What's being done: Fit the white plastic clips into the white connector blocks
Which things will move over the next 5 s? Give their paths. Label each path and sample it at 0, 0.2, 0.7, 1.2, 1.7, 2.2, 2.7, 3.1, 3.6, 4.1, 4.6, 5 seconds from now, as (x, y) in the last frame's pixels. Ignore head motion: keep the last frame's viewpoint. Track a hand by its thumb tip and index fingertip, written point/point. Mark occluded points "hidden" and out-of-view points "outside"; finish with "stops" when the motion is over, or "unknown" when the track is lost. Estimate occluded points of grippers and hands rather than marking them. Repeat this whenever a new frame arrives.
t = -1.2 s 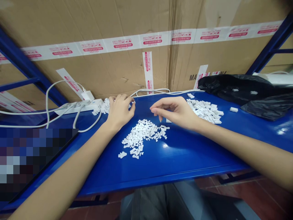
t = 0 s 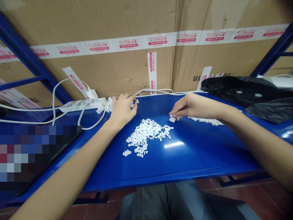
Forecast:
white connector block: (173, 120) (172, 120) (172, 121) (172, 121) (172, 121) (172, 120) (170, 119) (170, 119) (166, 120) stops
small white plastic clip: hidden hidden hidden hidden hidden hidden hidden hidden hidden (170, 128) (166, 111) (167, 109)
right hand: (173, 117)/(172, 120) (173, 120)/(174, 121) (177, 120)/(176, 121) (176, 120)/(178, 121) (177, 120)/(177, 123) (178, 116)/(172, 120) (179, 113)/(172, 117) (179, 115)/(175, 121) (173, 125)/(169, 129) (173, 129)/(174, 129) (168, 116)/(170, 115) (167, 114)/(165, 109)

